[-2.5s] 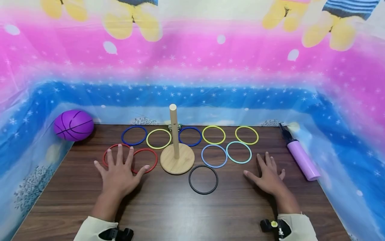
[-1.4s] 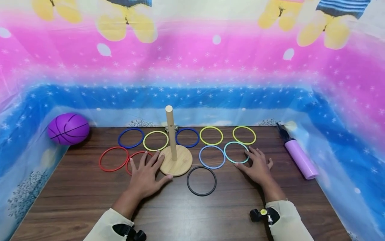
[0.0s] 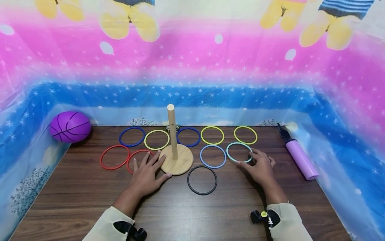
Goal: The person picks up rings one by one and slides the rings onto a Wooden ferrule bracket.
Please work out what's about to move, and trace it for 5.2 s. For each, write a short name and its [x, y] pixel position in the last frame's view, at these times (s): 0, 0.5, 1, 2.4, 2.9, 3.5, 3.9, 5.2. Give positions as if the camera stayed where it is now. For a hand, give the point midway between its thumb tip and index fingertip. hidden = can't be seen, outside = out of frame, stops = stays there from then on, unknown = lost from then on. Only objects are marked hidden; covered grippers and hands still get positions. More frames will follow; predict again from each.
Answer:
turquoise plastic ring: [239, 153] [240, 146] [238, 140] [214, 112] [194, 101] [178, 116] [177, 125] [177, 154]
right hand: [238, 155] [238, 150] [237, 144] [215, 119] [198, 110] [184, 122] [182, 130] [180, 154]

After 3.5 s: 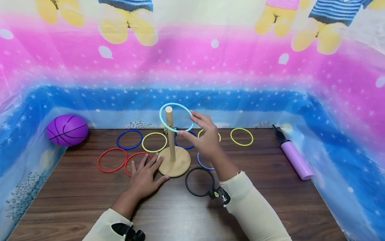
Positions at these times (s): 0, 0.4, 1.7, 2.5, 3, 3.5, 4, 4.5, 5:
turquoise plastic ring: [176, 118] [174, 127] [174, 156] [173, 160] stops
right hand: [182, 124] [180, 132] [178, 156] [175, 160] [176, 160] [181, 157] [193, 155] [205, 154] [209, 155]

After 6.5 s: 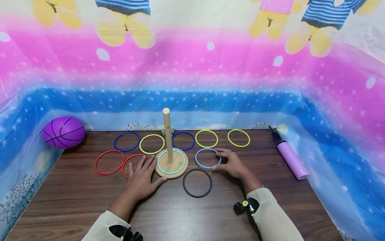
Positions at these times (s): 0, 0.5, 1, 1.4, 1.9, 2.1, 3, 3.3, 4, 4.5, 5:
light blue plastic ring: [208, 158] [208, 156] [208, 149] [207, 145] [202, 132] [200, 125] [181, 110] [174, 119] [173, 143] [172, 152] [172, 157]
right hand: [208, 158] [209, 156] [210, 151] [208, 148] [204, 136] [202, 131] [186, 118] [179, 124] [177, 146] [176, 154] [176, 158]

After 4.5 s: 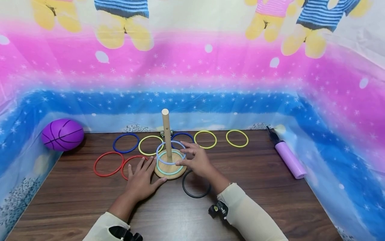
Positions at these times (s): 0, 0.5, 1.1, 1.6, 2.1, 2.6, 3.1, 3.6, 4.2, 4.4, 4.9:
light blue plastic ring: [171, 153] [171, 158] [170, 162] stops
right hand: [175, 155] [175, 159] [174, 164] [173, 164] [174, 158] [183, 147] [185, 140] stops

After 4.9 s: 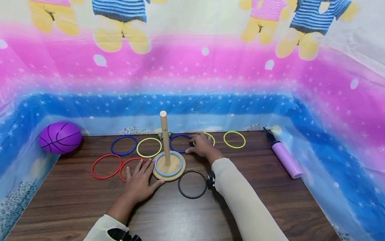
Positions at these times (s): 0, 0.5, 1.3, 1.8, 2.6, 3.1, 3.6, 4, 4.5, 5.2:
dark blue plastic ring: [181, 143] [181, 140] [182, 134] [187, 126] [175, 118] [165, 137] [169, 144] [168, 149] [169, 154] [168, 162]
right hand: [184, 144] [184, 140] [187, 139] [191, 132] [181, 126] [173, 144] [175, 150] [174, 154] [175, 157] [174, 163]

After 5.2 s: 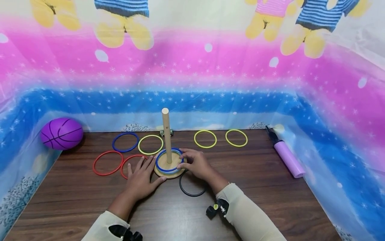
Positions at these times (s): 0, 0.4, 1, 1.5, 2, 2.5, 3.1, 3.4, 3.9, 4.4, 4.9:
right hand: [175, 161] [176, 162] [176, 163] [176, 158] [178, 159] [178, 160] [189, 148] [182, 156] [181, 159] stops

